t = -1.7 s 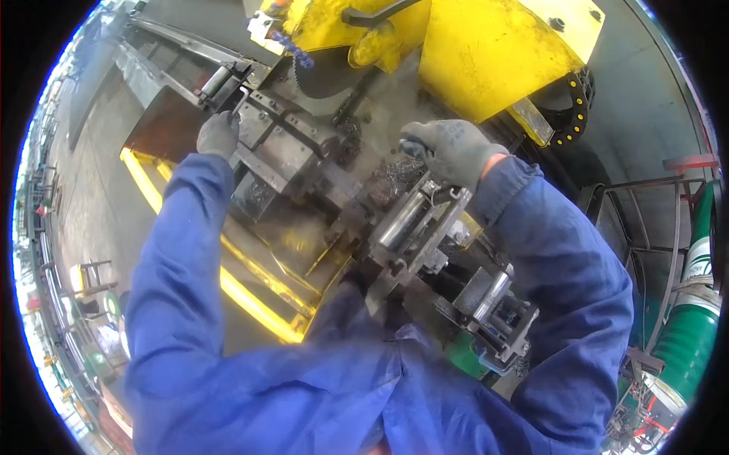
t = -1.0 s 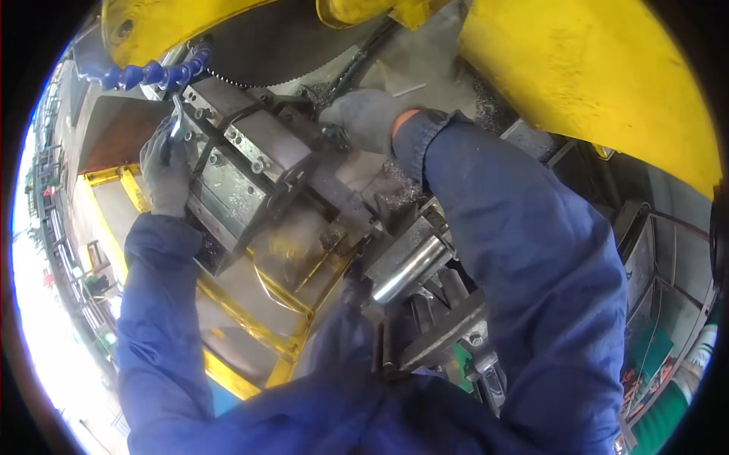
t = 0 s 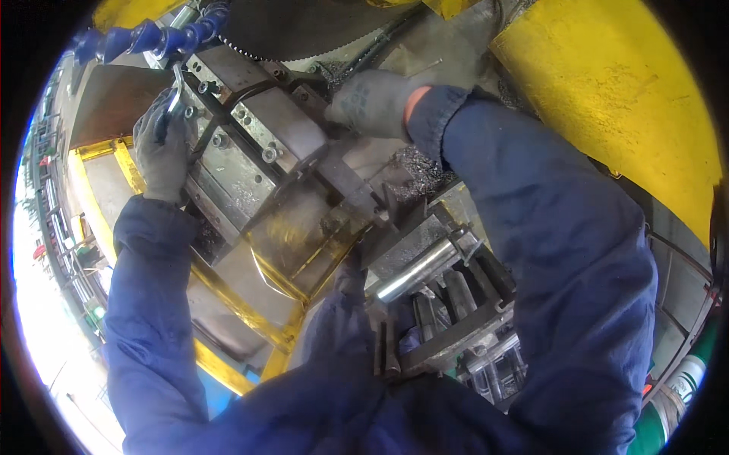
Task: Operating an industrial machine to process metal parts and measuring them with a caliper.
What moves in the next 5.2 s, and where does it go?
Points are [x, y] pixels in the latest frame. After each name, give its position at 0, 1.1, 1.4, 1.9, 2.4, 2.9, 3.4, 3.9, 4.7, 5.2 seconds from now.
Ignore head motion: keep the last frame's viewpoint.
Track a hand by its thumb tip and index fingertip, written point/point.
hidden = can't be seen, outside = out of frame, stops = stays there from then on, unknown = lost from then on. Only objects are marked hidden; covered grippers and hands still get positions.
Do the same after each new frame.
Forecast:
thick L-shaped hex key: [173, 100] [188, 93] [190, 89] [180, 89] [187, 82] [193, 87] [191, 94] [175, 110] [170, 110] [168, 113]
long thin hex key with black grip: [393, 84] [380, 109] [384, 106] [378, 107] [378, 110] [380, 125] [375, 135] [352, 102] [330, 79] [323, 79]
left hand: [180, 115]/[180, 96] [189, 110]/[189, 89] [192, 106]/[190, 87] [190, 105]/[188, 86] [193, 98]/[189, 81] [196, 101]/[192, 84] [191, 112]/[190, 91] [185, 123]/[184, 102] [180, 122]/[179, 103] [178, 124]/[176, 106]
right hand: [361, 116]/[348, 118] [399, 110]/[416, 105] [388, 111]/[407, 100] [397, 118]/[416, 118] [396, 131]/[408, 132] [390, 127]/[402, 142] [372, 150]/[390, 157] [367, 107]/[363, 103] [357, 81]/[341, 79] [350, 69]/[334, 71]

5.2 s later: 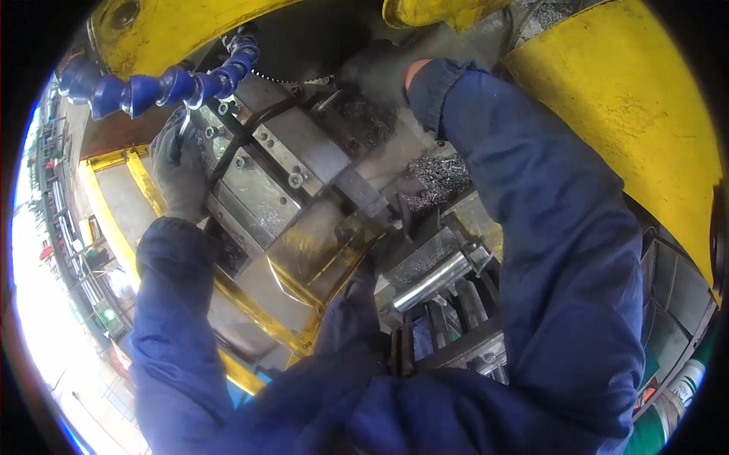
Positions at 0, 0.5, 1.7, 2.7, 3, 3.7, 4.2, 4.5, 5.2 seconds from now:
thick L-shaped hex key: [182, 127] [184, 123] [195, 107] [194, 123] [188, 127] [183, 125] [183, 122] [182, 123] [190, 105]
long thin hex key with black grip: [338, 93] [339, 87] [354, 93] [359, 95] [353, 96] [347, 94] [338, 88] [340, 91] [352, 87]
left hand: [194, 139]/[190, 120] [193, 133]/[192, 115] [200, 125]/[197, 106] [201, 136]/[198, 116] [196, 136]/[192, 118] [194, 132]/[191, 116] [193, 133]/[190, 116] [194, 134]/[191, 115] [197, 121]/[193, 104]
right hand: [365, 84]/[349, 85] [360, 80]/[358, 71] [386, 103]/[394, 97] [380, 101]/[385, 98] [378, 95]/[382, 90] [362, 87]/[378, 80] [357, 79]/[361, 73] [365, 82]/[364, 74] [384, 92]/[386, 86]

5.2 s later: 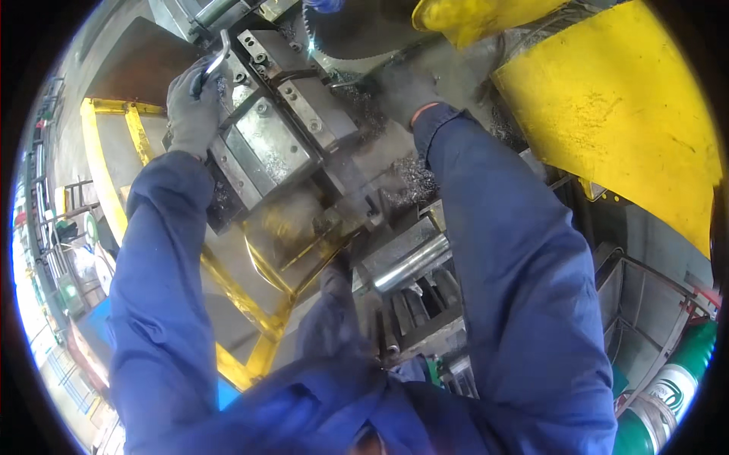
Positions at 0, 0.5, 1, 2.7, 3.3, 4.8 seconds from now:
thick L-shaped hex key: [212, 66] [223, 67] [230, 69] [202, 80] [203, 71] [213, 78]
long thin hex key with black grip: [358, 83] [363, 96] [362, 103] [347, 81] [349, 87] [368, 92]
right hand: [385, 91]/[386, 87] [379, 109]/[384, 109] [367, 111]/[371, 113] [363, 82]/[371, 77] [373, 88]/[380, 86] [380, 102]/[386, 109]

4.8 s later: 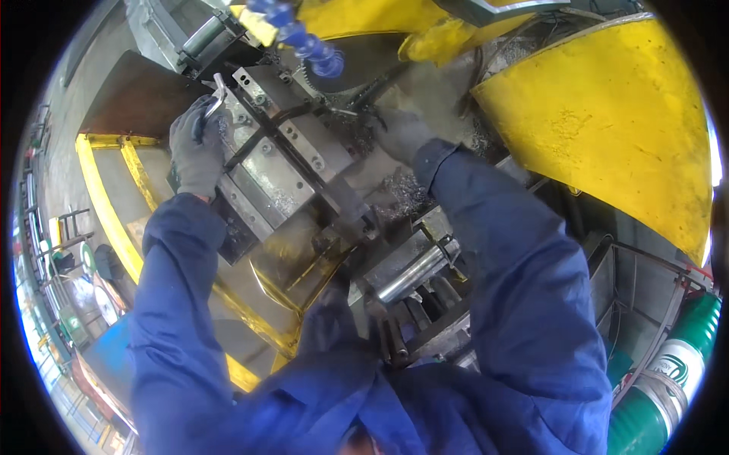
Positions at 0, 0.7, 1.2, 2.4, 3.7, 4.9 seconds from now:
thick L-shaped hex key: [211, 109] [202, 111] [196, 114] [197, 99] [223, 96] [204, 107]
long thin hex key with black grip: [360, 115] [350, 110] [339, 104] [339, 103] [354, 117] [375, 133]
left hand: [217, 122]/[216, 104] [210, 127]/[210, 107] [204, 125]/[200, 111] [203, 117]/[203, 100] [225, 111]/[223, 93] [212, 121]/[212, 102]
right hand: [373, 125]/[378, 130] [359, 112]/[371, 109] [353, 101]/[357, 99] [355, 105]/[361, 101] [358, 128]/[373, 128] [380, 137]/[390, 133]

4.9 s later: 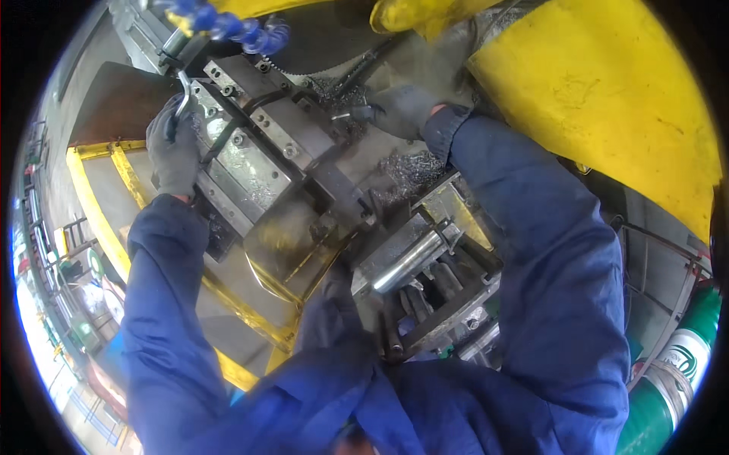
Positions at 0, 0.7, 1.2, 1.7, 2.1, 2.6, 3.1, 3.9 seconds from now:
long thin hex key with black grip: [360, 114] [339, 110] [360, 107] [358, 117] [366, 114] [335, 96] [322, 89] [315, 87]
right hand: [365, 117]/[377, 113] [356, 107]/[364, 98] [361, 115]/[369, 106] [370, 114]/[382, 109] [371, 117]/[384, 119] [340, 94]/[358, 90] [330, 86]/[347, 81] [334, 86]/[338, 81]

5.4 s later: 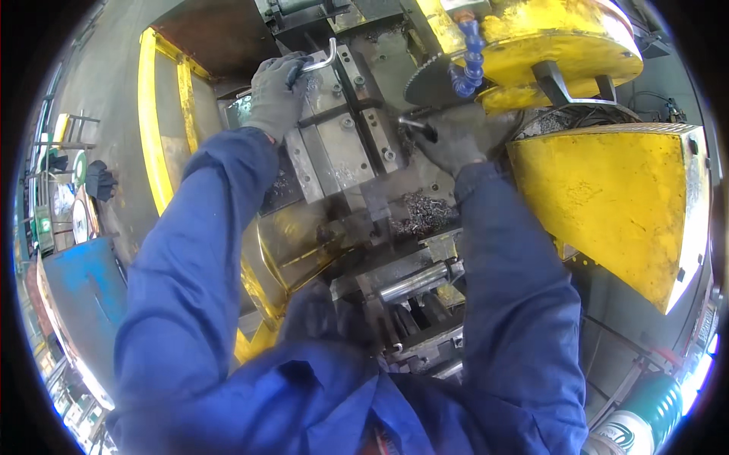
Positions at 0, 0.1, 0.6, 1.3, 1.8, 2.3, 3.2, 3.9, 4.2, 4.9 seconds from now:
thick L-shaped hex key: [313, 66] [313, 68] [326, 65] [242, 25] [168, 390] [205, 379] [78, 311] [74, 315] [74, 307] [63, 330]
long thin hex key with black grip: [417, 126] [420, 129] [380, 149] [372, 136] [462, 286] outside [75, 304] [66, 281] [61, 285] [38, 269]
left hand: [305, 79]/[311, 63] [307, 78]/[312, 63] [312, 78]/[314, 63] [238, 53]/[244, 41] [155, 367]/[155, 353] [212, 380]/[218, 373] [84, 322]/[84, 309] [72, 308]/[76, 303] [72, 302]/[75, 297] [64, 324]/[64, 325]
right hand: [419, 131]/[429, 133] [415, 146]/[426, 144] [384, 160]/[392, 153] [385, 150]/[391, 139] [464, 332]/[461, 278] outside [70, 301]/[72, 296] [59, 271]/[64, 272] [53, 274]/[57, 274] [34, 260]/[36, 262]

